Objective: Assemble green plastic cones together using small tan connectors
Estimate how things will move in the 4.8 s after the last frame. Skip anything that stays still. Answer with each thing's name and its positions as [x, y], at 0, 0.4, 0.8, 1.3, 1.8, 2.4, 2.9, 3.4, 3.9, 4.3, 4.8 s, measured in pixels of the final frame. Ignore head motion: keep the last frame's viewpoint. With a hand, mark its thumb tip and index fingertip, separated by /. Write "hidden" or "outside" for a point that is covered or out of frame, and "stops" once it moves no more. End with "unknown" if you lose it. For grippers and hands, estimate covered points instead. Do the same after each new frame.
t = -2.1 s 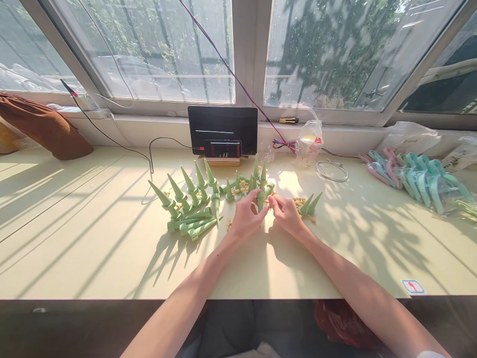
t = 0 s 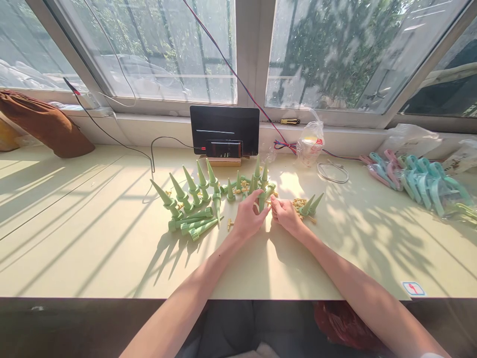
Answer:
green plastic cone: [262, 200] [261, 200] [262, 200] [262, 201] [263, 197] [265, 203] [264, 198] [251, 190] [246, 201] stops
left hand: [269, 207]/[266, 194] [268, 206]/[264, 194] [270, 207]/[266, 194] [269, 208]/[266, 194] [267, 203]/[266, 191] [263, 208]/[268, 197] [269, 205]/[262, 195] [257, 195]/[251, 185] [237, 197]/[234, 189] [237, 198]/[234, 192] [237, 198]/[237, 192]

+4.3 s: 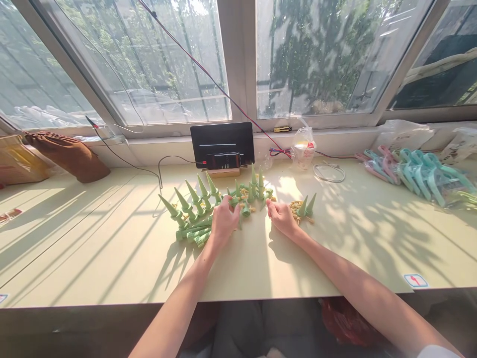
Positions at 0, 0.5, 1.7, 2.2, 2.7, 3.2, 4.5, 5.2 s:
green plastic cone: [310, 206] [310, 206] [310, 206] [310, 206] [310, 206] [304, 208] [269, 220] [270, 221]
green plastic cone: [303, 208] [303, 208] [303, 208] [303, 208] [303, 208] [300, 209] [266, 221] [266, 222]
pile of small tan connectors: [296, 208] [296, 208] [296, 208] [296, 208] [296, 208] [291, 210] [258, 224] [256, 226]
left hand: [238, 205]/[235, 199] [238, 206]/[238, 200] [259, 209]/[259, 217] [262, 219]/[253, 231] [261, 220]/[253, 232] [266, 225]/[270, 224] [254, 233]/[256, 231] [245, 218]/[251, 223]
right hand: [267, 199]/[273, 218] [266, 201]/[272, 219] [265, 209]/[276, 219] [274, 196]/[280, 204] [305, 202]/[309, 175] [293, 222]/[292, 197] [256, 233]/[254, 219] [257, 234]/[256, 220]

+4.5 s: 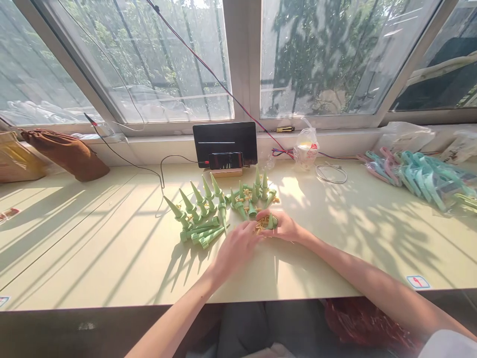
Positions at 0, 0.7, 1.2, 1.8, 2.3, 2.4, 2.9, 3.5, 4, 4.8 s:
green plastic cone: [274, 221] [274, 222] [275, 224] [269, 222] [268, 217] [269, 216] [274, 210] [274, 211] [269, 206] [273, 204]
green plastic cone: [270, 222] [271, 223] [271, 224] [266, 221] [264, 215] [264, 215] [264, 214] [263, 214] [258, 212] [257, 205]
left hand: [259, 234]/[260, 231] [248, 218]/[254, 223] [252, 214]/[258, 221] [263, 246]/[254, 245] [259, 236]/[263, 231] [259, 234]/[264, 231] [266, 223]/[251, 228] [263, 222]/[255, 230] [258, 222]/[250, 229] [252, 218]/[249, 229]
right hand: [260, 234]/[258, 219] [261, 234]/[259, 221] [262, 232]/[261, 221] [258, 232]/[256, 219] [258, 225]/[255, 215] [258, 223]/[256, 214] [263, 215]/[263, 206] [266, 216]/[272, 218] [266, 213]/[274, 220] [270, 205]/[271, 211]

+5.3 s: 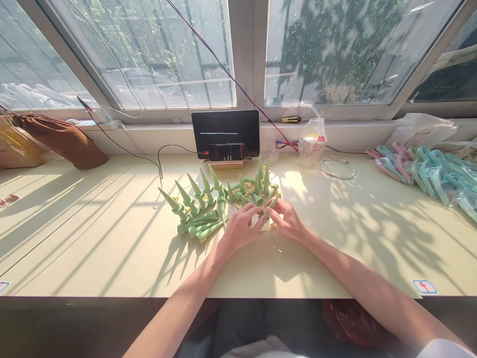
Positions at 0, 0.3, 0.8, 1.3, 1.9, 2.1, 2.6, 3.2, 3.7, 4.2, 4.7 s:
green plastic cone: [269, 209] [266, 209] [260, 201] [270, 208] [265, 202] [262, 197] [256, 194] [256, 194] [259, 196] [260, 196] [262, 199]
left hand: [264, 216]/[265, 215] [265, 216]/[267, 211] [259, 208]/[261, 206] [269, 217]/[271, 211] [268, 214]/[270, 208] [265, 210]/[265, 207] [259, 205]/[259, 201] [260, 206]/[258, 201] [262, 208]/[259, 202] stops
right hand: [268, 209]/[267, 212] [266, 210]/[265, 209] [271, 204]/[269, 205] [269, 211]/[267, 213] [269, 206]/[270, 210] [273, 200]/[272, 204] [270, 205]/[267, 207] [272, 205]/[268, 207] [271, 204]/[269, 205] [271, 205]/[269, 207] [270, 205]/[271, 211]

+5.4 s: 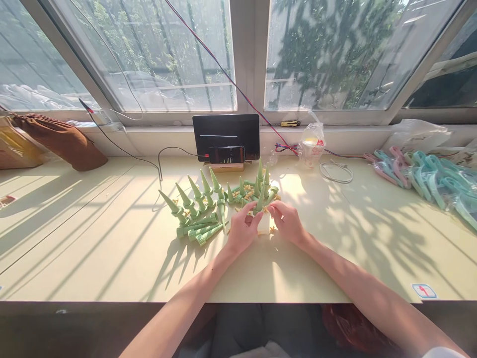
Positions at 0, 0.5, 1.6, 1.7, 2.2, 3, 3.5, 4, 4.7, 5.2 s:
right hand: [270, 207]/[269, 215] [268, 208]/[265, 216] [264, 212]/[264, 209] [264, 212]/[264, 210] [265, 210]/[265, 210] [270, 206]/[274, 218] [269, 206]/[275, 219] [265, 209]/[264, 207] [267, 211]/[270, 221] [265, 210]/[269, 222]

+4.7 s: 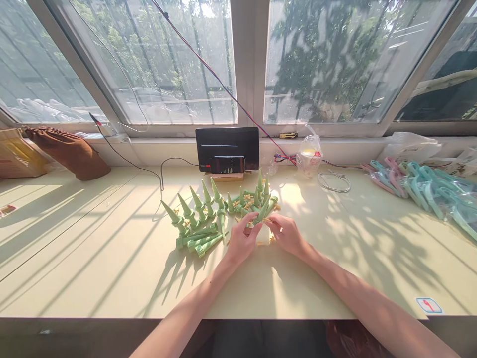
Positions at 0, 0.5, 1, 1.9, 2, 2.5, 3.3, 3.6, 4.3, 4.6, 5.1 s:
right hand: [268, 221]/[271, 231] [266, 220]/[270, 232] [264, 224]/[266, 219] [267, 222]/[272, 226] [269, 221]/[273, 227] [273, 218]/[278, 229] [270, 218]/[265, 216] [270, 219]/[264, 214] [271, 220]/[267, 225] [271, 220]/[268, 228] [269, 218]/[272, 231]

